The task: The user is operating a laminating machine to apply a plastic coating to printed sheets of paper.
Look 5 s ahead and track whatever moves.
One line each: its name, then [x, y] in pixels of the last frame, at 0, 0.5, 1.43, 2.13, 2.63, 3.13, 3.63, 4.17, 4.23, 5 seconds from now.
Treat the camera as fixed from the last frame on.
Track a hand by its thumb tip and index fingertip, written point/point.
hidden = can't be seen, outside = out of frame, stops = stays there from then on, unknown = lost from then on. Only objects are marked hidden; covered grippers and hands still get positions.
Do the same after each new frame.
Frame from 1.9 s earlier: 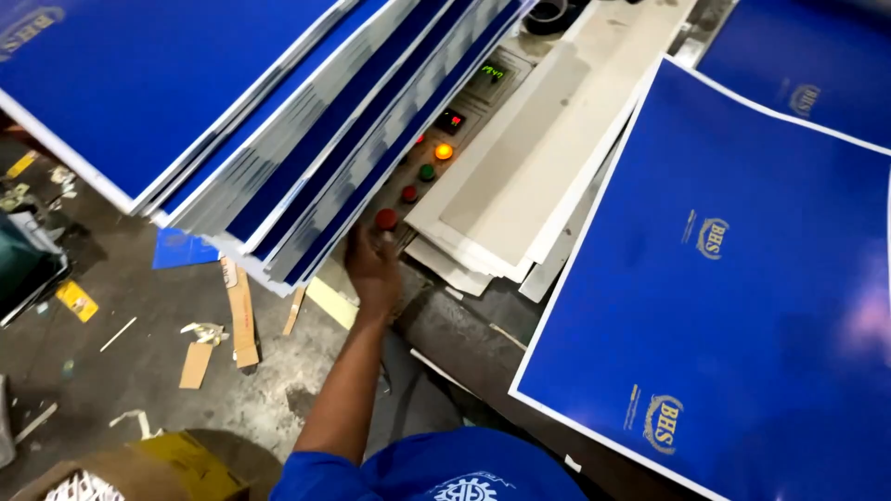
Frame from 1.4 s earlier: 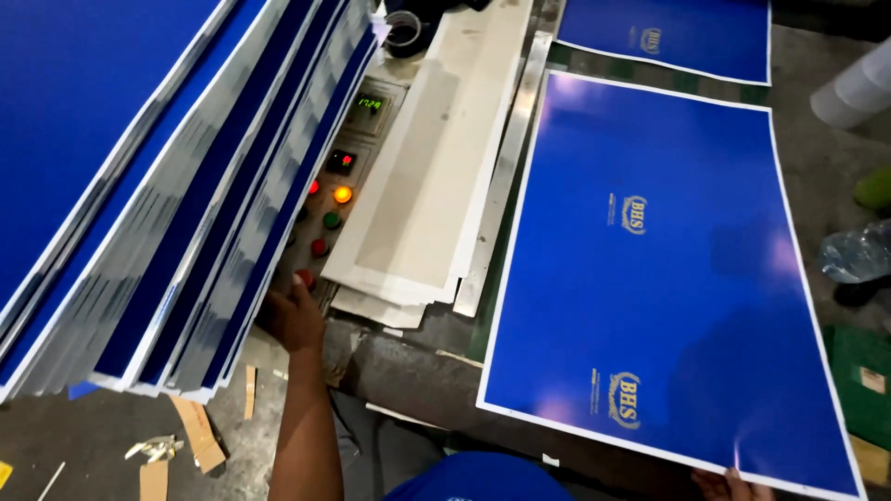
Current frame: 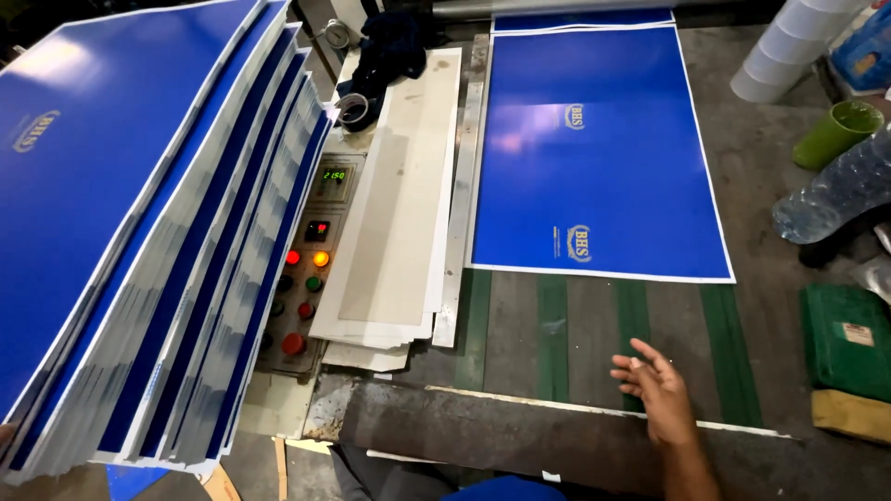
blue BHS printed sheet: [91, 174] [36, 233] [495, 287] [568, 279] [631, 273] [604, 239] [557, 62] stops
blue BHS printed sheet: hidden hidden [19, 243] [58, 252] [86, 259] [154, 240] [168, 232] [273, 258] [290, 252] [566, 240]
right hand: [637, 361]/[634, 343] [570, 363]/[563, 346] [633, 386]/[637, 370] unknown

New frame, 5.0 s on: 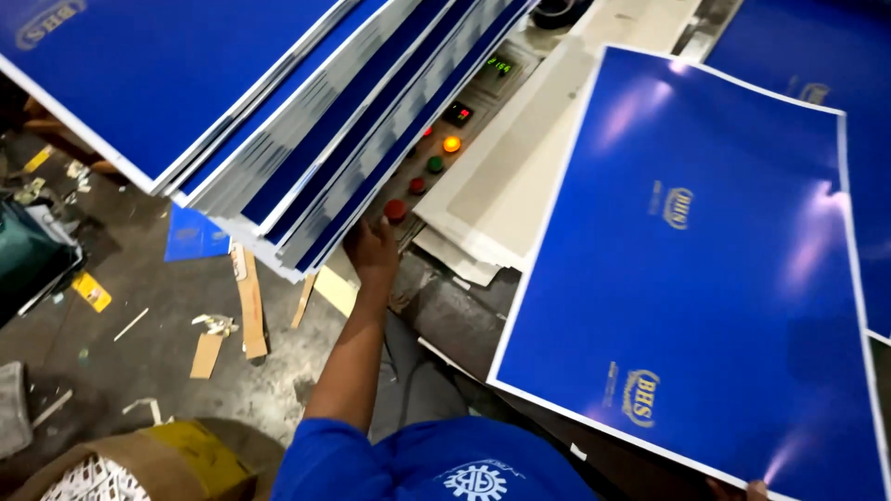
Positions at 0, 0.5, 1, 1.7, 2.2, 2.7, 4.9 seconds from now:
blue BHS printed sheet: [703, 264] hidden hidden [783, 327] [801, 303] outside outside
blue BHS printed sheet: [153, 56] [153, 56] [153, 56] [153, 56] [223, 31] outside hidden
left hand: [387, 220]/[362, 211] [392, 206]/[363, 193] [404, 229]/[384, 215] [182, 159]/[169, 163] unknown

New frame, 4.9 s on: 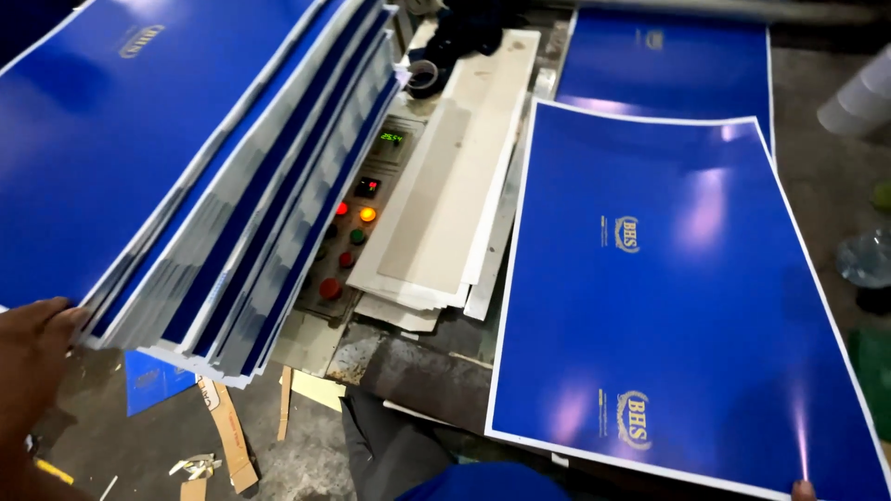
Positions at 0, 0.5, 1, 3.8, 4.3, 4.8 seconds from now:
blue BHS printed sheet: hidden [682, 316] [664, 270] [794, 51] stops
blue BHS printed sheet: hidden hidden hidden [116, 89] [99, 109] [233, 161]

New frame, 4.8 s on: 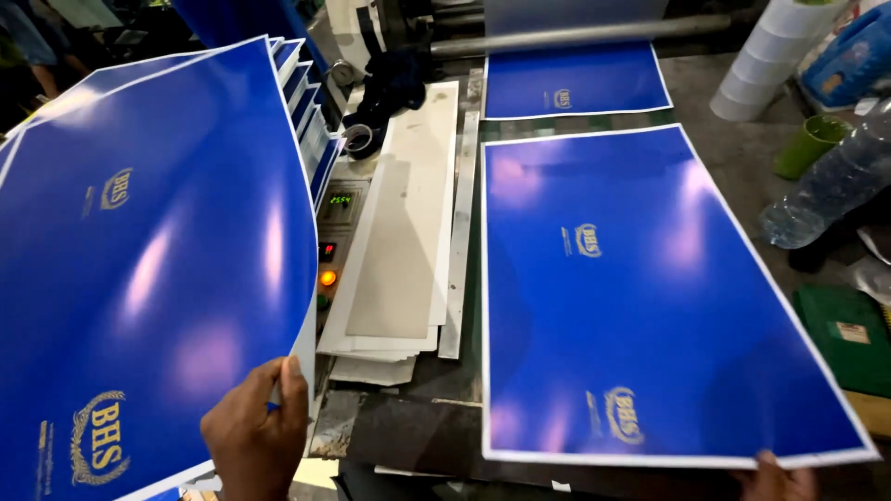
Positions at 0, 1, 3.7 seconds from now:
blue BHS printed sheet: [153, 264] [282, 278] [601, 247]
blue BHS printed sheet: hidden outside [90, 204]
left hand: [289, 357]/[284, 360] [499, 359]/[488, 357] [95, 370]/[90, 377]

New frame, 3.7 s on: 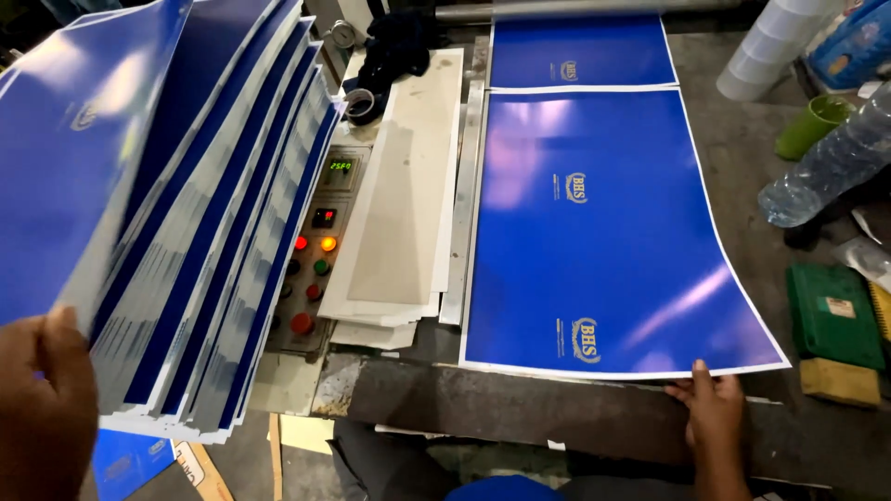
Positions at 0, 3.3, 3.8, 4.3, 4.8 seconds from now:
blue BHS printed sheet: [599, 223] [530, 39] stops
blue BHS printed sheet: [70, 160] [539, 252] [529, 246] [545, 175] [518, 44]
left hand: [83, 334]/[79, 342] [273, 320]/[245, 325] [283, 320]/[247, 325] [138, 354]/[101, 355] unknown
right hand: [701, 365]/[703, 359] [741, 417]/[747, 398] [725, 417]/[730, 405] [667, 301]/[664, 298] [629, 332]/[634, 320]

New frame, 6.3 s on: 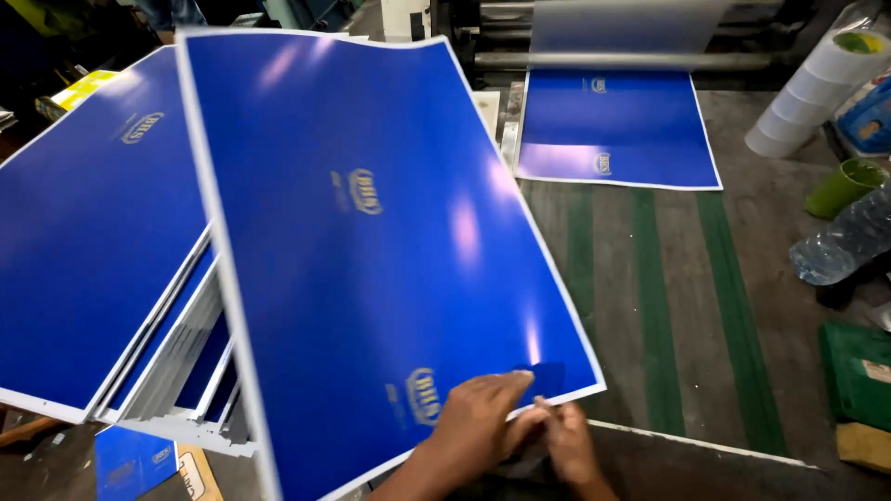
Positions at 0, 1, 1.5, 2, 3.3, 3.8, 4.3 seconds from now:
blue BHS printed sheet: [376, 250] [660, 296] [631, 222] [631, 123] stops
blue BHS printed sheet: [104, 216] [104, 216] [173, 214] [254, 212] [633, 315] [661, 312] [643, 275]
right hand: [545, 405]/[535, 398] [805, 497]/[803, 488] [719, 346]/[716, 339] [585, 390]/[581, 373] [766, 479]/[779, 459] outside/[811, 500] [757, 438]/[763, 429]

